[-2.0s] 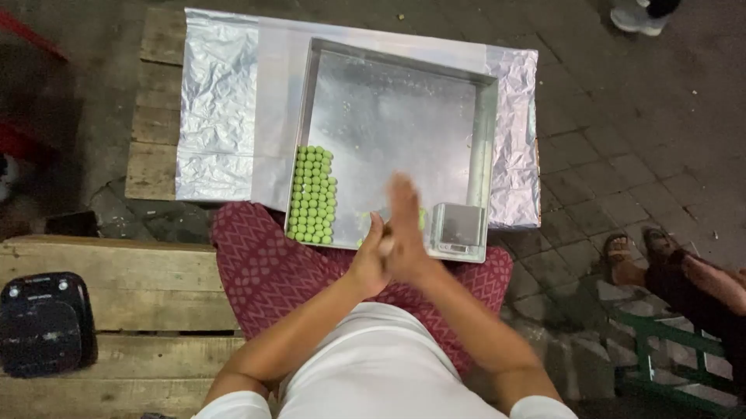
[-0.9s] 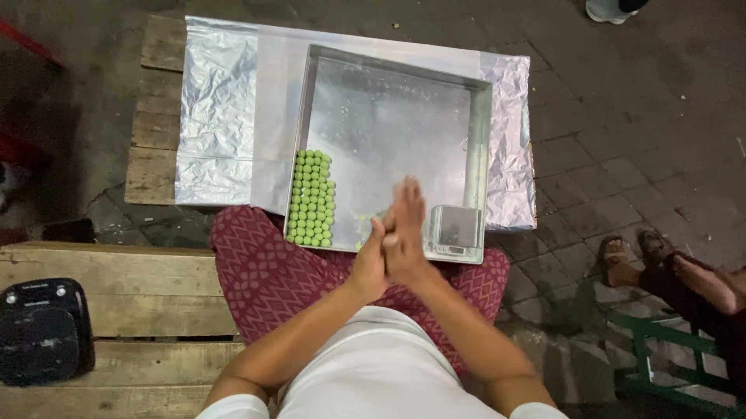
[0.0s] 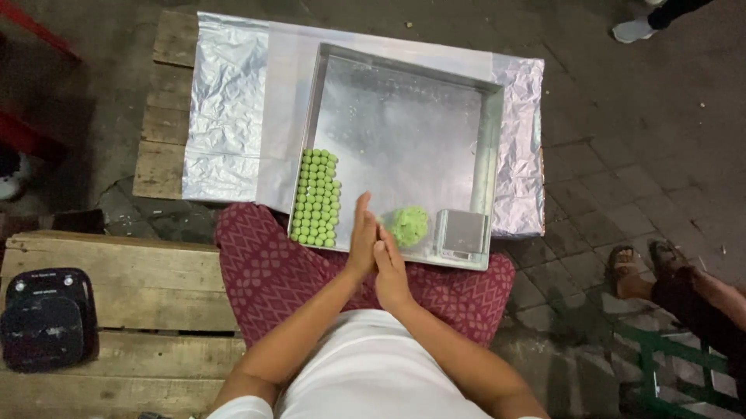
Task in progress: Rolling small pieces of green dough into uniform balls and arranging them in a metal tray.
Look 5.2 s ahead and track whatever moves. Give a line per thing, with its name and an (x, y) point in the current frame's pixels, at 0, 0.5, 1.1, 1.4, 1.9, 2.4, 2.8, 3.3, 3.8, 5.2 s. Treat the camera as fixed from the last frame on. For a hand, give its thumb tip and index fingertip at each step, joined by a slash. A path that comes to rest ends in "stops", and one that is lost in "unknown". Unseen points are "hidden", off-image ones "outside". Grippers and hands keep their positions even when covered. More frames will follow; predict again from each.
small green dough ball: (383, 217) (377, 195) (345, 191) (340, 181) stops
left hand: (369, 211)/(366, 191) (355, 246)/(359, 247) (351, 242)/(359, 245) (351, 242)/(358, 244) (351, 244)/(359, 244) (359, 245)/(361, 245) (398, 241)/(391, 229) (384, 244)/(387, 236) stops
right hand: (382, 242)/(378, 225) (376, 185)/(375, 185) (343, 191)/(352, 184) (351, 196)/(353, 194) (350, 177)/(350, 175) (412, 208)/(408, 199) (408, 219)/(403, 206) (400, 218)/(397, 212) (399, 213)/(402, 207) (397, 246)/(390, 233)

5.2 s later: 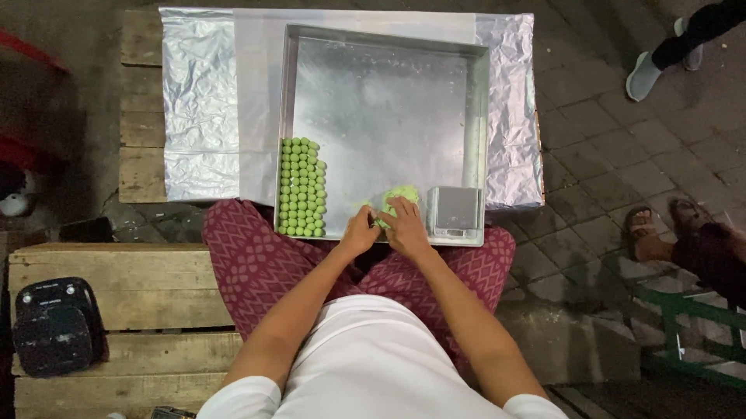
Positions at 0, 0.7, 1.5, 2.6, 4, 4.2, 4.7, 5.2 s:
left hand: (375, 227)/(375, 218) (373, 225)/(374, 221) (361, 230)/(357, 232) (378, 227)/(379, 214) (365, 223)/(361, 219) (364, 222)/(361, 212) (369, 230)/(372, 216) (375, 230)/(376, 233)
right hand: (386, 228)/(378, 215) (376, 225)/(376, 215) (393, 208)/(395, 201) (390, 212)/(391, 206) (362, 230)/(361, 221) (365, 226)/(361, 223) (378, 222)/(379, 223) (378, 236)/(374, 231)

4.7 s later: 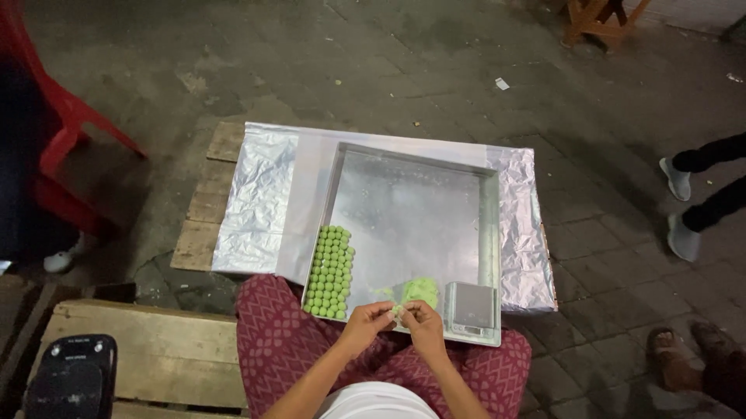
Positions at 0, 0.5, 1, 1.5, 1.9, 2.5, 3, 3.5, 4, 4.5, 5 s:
small green dough ball: (397, 311) (402, 320) (402, 314) (398, 316) (400, 322) (386, 312) (384, 318) (392, 320) (396, 320) (404, 314) (405, 318)
left hand: (392, 316)/(395, 303) (398, 317)/(399, 319) (402, 315)/(408, 313) (398, 308)/(399, 311) (400, 315)/(399, 321) (386, 309)/(384, 307) (390, 317)/(383, 317) (394, 321)/(393, 306) (400, 323)/(399, 301) (406, 316)/(403, 308) (401, 319)/(409, 323)
right hand: (401, 310)/(401, 311) (401, 322)/(398, 317) (401, 319)/(398, 312) (394, 327)/(400, 307) (402, 326)/(396, 320) (429, 308)/(429, 307) (430, 308)/(434, 313) (401, 325)/(397, 320) (397, 316)/(396, 321) (410, 315)/(408, 317) (401, 323)/(409, 321)

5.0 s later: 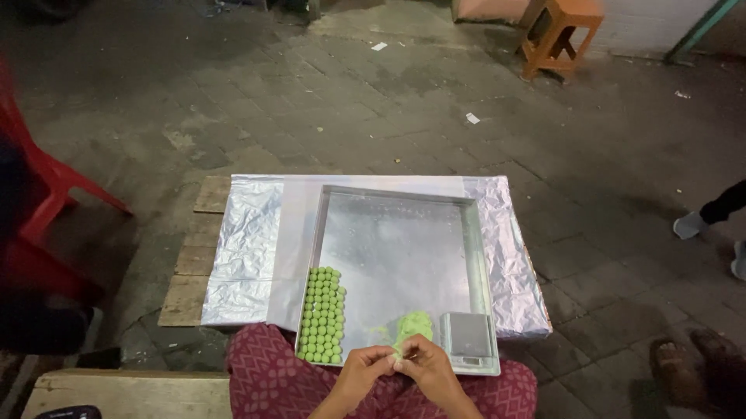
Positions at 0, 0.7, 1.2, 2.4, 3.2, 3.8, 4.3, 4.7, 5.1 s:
left hand: (394, 356)/(402, 359) (397, 357)/(411, 362) (395, 357)/(413, 359) (399, 344)/(408, 354) (387, 343)/(406, 347) (405, 350)/(413, 347) (406, 350)/(418, 358) (401, 357)/(412, 363) (404, 357)/(412, 348)
right hand: (394, 360)/(402, 358) (400, 366)/(399, 370) (398, 358)/(391, 356) (404, 353)/(395, 342) (404, 351)/(397, 348) (406, 352)/(400, 352) (402, 361)/(400, 348) (399, 366)/(395, 351) (400, 368)/(398, 343)

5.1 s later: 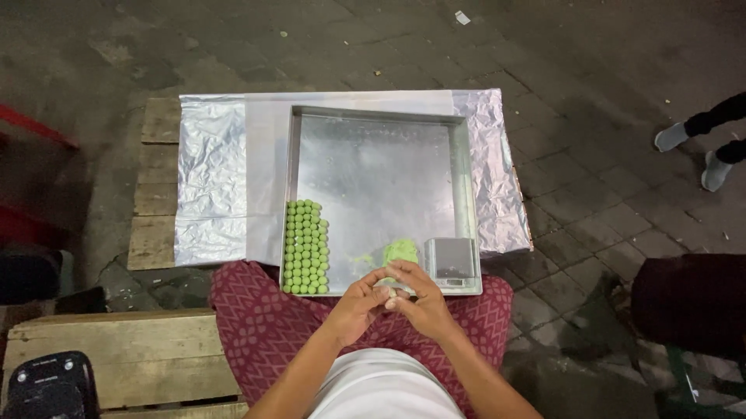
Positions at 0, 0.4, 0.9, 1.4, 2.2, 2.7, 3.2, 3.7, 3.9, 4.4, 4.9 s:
left hand: (391, 289)/(399, 279) (394, 294)/(394, 279) (390, 292)/(390, 281) (388, 295)/(390, 276) (392, 295)/(390, 278) (390, 289)/(384, 262) (381, 285)/(385, 249) (383, 274)/(379, 229) (395, 297)/(394, 251) (401, 319)/(407, 249) (391, 286)/(387, 227)
right hand: (388, 299)/(385, 275) (381, 315)/(383, 277) (379, 316)/(384, 278) (381, 310)/(377, 290) (388, 305)/(392, 287) (403, 276)/(409, 242) (403, 267)/(408, 216) (403, 293)/(397, 247) (415, 274)/(411, 226) (413, 249)/(407, 215) (396, 287)/(396, 250)

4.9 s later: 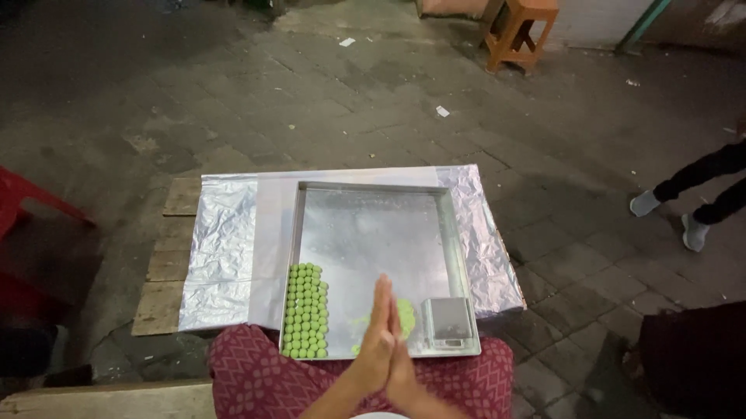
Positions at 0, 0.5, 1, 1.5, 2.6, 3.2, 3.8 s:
left hand: (386, 330)/(381, 280) (380, 325)/(374, 279) (384, 327)/(384, 282) (389, 320)/(386, 292) (373, 317)/(388, 293) (365, 327)/(389, 296) (380, 338)/(389, 298)
right hand: (392, 339)/(391, 304) (406, 344)/(387, 304) (415, 319)/(408, 280) (414, 309)/(416, 274) (398, 343)/(395, 289) (418, 309)/(415, 270) (392, 338)/(377, 302)

